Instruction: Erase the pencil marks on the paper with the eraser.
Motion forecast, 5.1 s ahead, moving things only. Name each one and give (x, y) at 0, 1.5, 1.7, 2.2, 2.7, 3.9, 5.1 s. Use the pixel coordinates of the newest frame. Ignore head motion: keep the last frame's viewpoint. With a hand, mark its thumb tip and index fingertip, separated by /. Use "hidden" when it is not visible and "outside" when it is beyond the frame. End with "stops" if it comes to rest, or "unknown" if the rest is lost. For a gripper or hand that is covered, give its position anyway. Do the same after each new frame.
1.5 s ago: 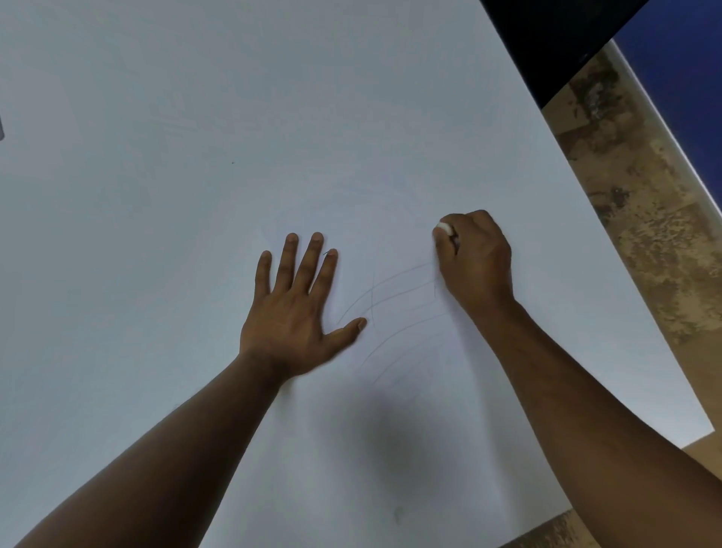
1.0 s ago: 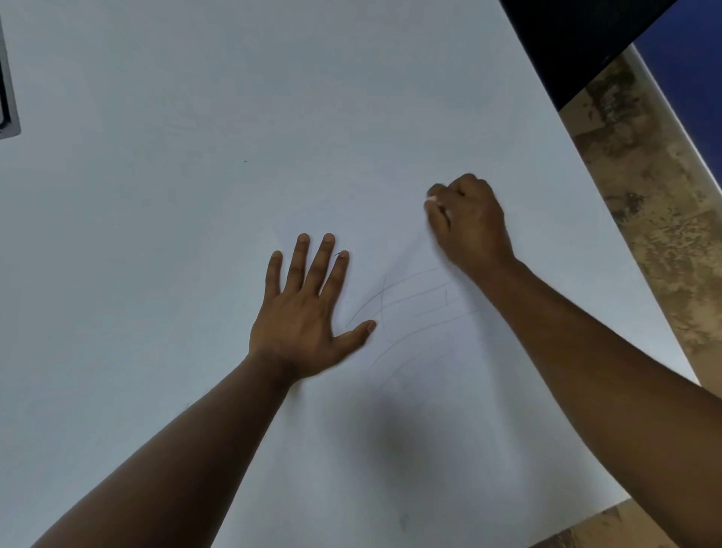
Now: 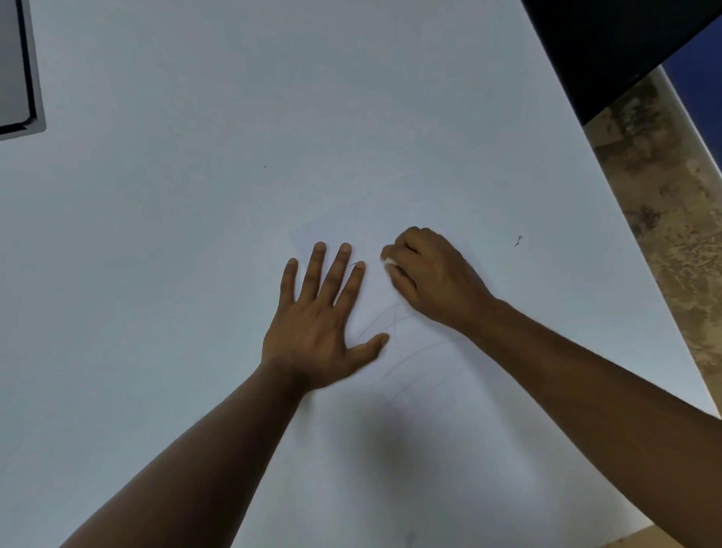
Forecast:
small white eraser: (389, 262) (406, 277) (428, 255) (432, 264) (421, 272) (381, 316) (393, 286)
left hand: (382, 330)/(357, 261) (382, 330)/(356, 258) (382, 329)/(355, 258) (372, 318)/(351, 257) (394, 368)/(350, 293) stops
right hand: (393, 261)/(392, 258) (413, 276)/(411, 276) (429, 257)/(424, 258) (425, 264)/(421, 258) (431, 268)/(423, 266) (384, 315)/(383, 318) (399, 287)/(399, 284)

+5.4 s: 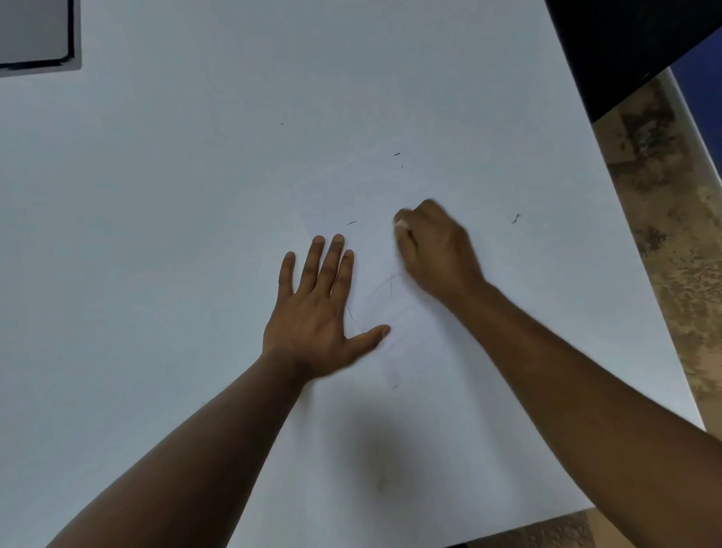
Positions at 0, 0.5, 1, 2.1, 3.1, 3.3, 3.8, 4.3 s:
small white eraser: (402, 225) (432, 217) (441, 228) (424, 254) (407, 249) (393, 242) (366, 245) (364, 239)
white paper sheet with pencil marks: (398, 256) (398, 256) (398, 256) (384, 268) stops
left hand: (384, 319)/(345, 248) (384, 319)/(345, 248) (385, 319)/(346, 249) (376, 314)/(359, 256) stops
right hand: (406, 222)/(403, 228) (435, 218)/(430, 215) (445, 229)/(442, 228) (424, 255)/(419, 257) (411, 247)/(405, 241) (398, 239)/(399, 241) (373, 246)/(371, 241) (369, 249)/(364, 234)

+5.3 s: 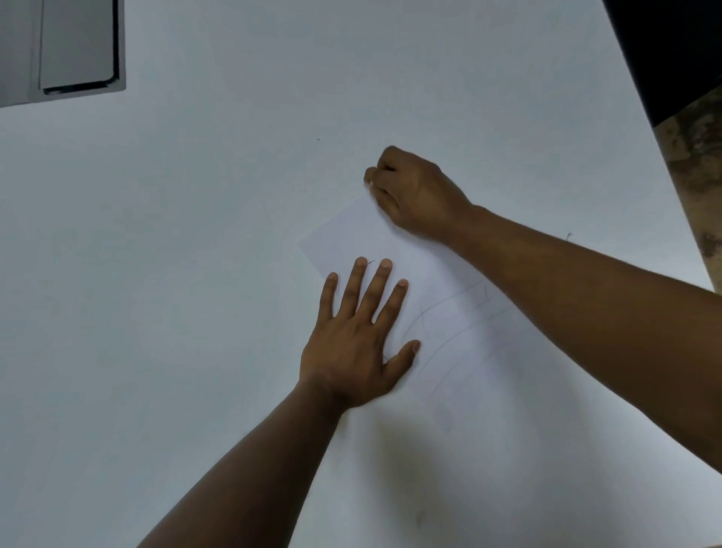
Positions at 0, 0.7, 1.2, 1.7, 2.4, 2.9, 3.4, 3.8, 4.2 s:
small white eraser: (370, 184) (467, 183) (471, 199) (454, 314) (397, 340) (421, 313) (423, 306) (463, 288) (464, 284)
left hand: (413, 337)/(398, 278) (412, 337)/(398, 278) (411, 336)/(397, 278) (415, 342)/(396, 276) (416, 367)/(378, 287) stops
right hand: (376, 178)/(384, 185) (478, 178)/(476, 195) (481, 199)/(478, 210) (452, 317)/(452, 302) (397, 344)/(402, 345) (426, 310)/(427, 313) (425, 307)/(426, 310) (468, 290)/(470, 294) (474, 287)/(473, 292)

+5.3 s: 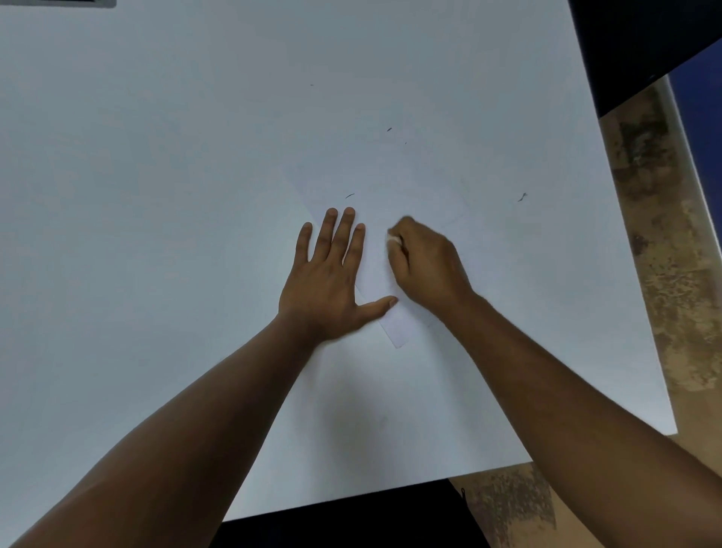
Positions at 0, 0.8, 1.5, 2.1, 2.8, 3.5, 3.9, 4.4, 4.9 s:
small white eraser: (394, 238) (412, 251) (409, 234) (397, 234) (466, 196) (454, 222) (397, 256) (394, 260) (412, 267)
left hand: (393, 292)/(357, 221) (392, 291)/(357, 222) (408, 272)/(370, 214) (406, 275)/(369, 216) (406, 272)/(369, 213) (407, 272)/(376, 215) (414, 281)/(376, 217) stops
right hand: (394, 238)/(395, 241) (423, 248)/(413, 246) (409, 229)/(407, 223) (402, 229)/(396, 229) (475, 193)/(467, 194) (455, 222)/(453, 213) (404, 253)/(401, 256) (397, 257)/(396, 260) (410, 265)/(410, 267)

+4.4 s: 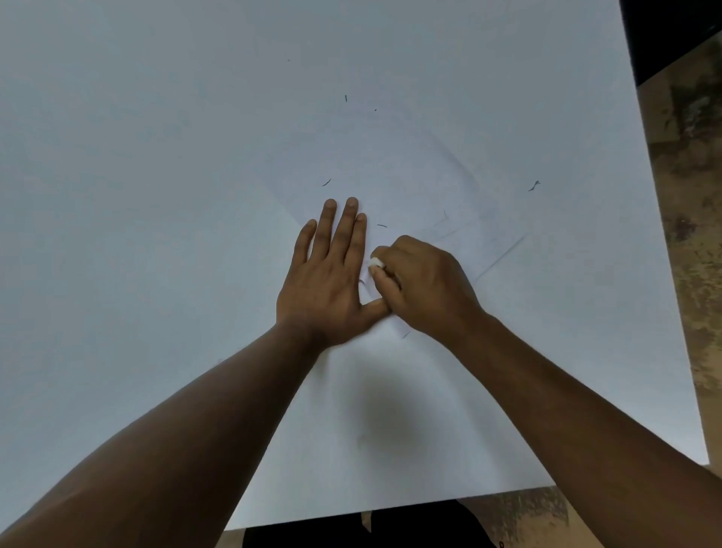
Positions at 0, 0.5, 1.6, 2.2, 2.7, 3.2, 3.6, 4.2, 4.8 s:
small white eraser: (376, 263) (396, 271) (406, 254) (465, 212) (472, 191) (472, 230) (457, 244) (419, 260) (443, 206)
left hand: (395, 283)/(359, 214) (398, 286)/(362, 214) (400, 290)/(362, 216) (401, 287)/(361, 214) (401, 288)/(362, 213) (394, 283)/(361, 214) (398, 300)/(387, 238) (393, 281)/(381, 246) (387, 290)/(380, 245)
right hand: (378, 260)/(380, 263) (394, 269)/(395, 271) (414, 249)/(415, 256) (471, 209)/(473, 223) (475, 189)/(478, 202) (465, 226)/(460, 222) (448, 237)/(441, 232) (416, 257)/(419, 250) (457, 202)/(453, 203)

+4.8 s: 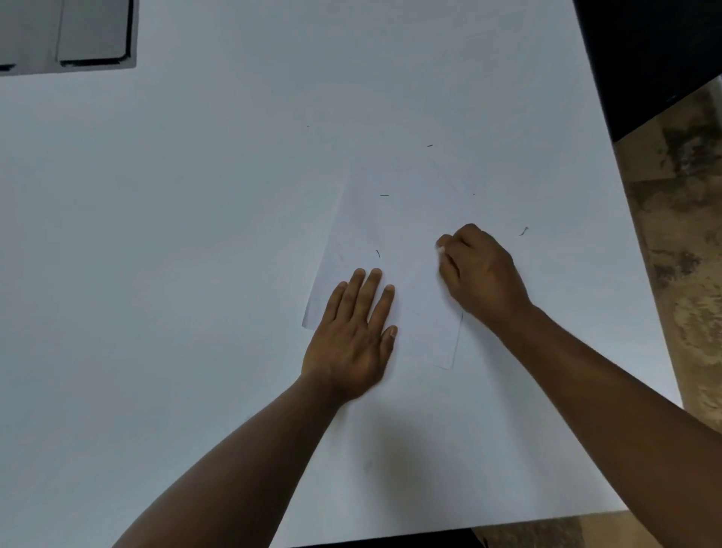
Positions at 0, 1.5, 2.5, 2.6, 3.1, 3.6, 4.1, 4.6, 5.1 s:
small white eraser: (441, 249) (344, 278) (395, 216) (388, 266) (462, 241) (445, 259) (409, 305) (483, 243) (430, 311)
white paper sheet with pencil marks: (394, 253) (397, 270) (397, 270) (397, 270) (398, 267) (398, 269) (397, 269) (410, 264) (408, 255)
left hand: (392, 324)/(386, 282) (371, 306)/(326, 255) (372, 305)/(328, 254) (372, 305)/(328, 253) (371, 308)/(327, 255) (371, 307)/(329, 255) (371, 307)/(327, 254) (368, 309)/(333, 257) (355, 308)/(337, 268)
right hand: (454, 246)/(450, 246) (346, 275)/(344, 270) (396, 213)/(395, 218) (388, 262)/(386, 264) (473, 242)/(471, 246) (459, 268)/(454, 261) (409, 300)/(407, 317) (481, 240)/(478, 251) (427, 313)/(421, 307)

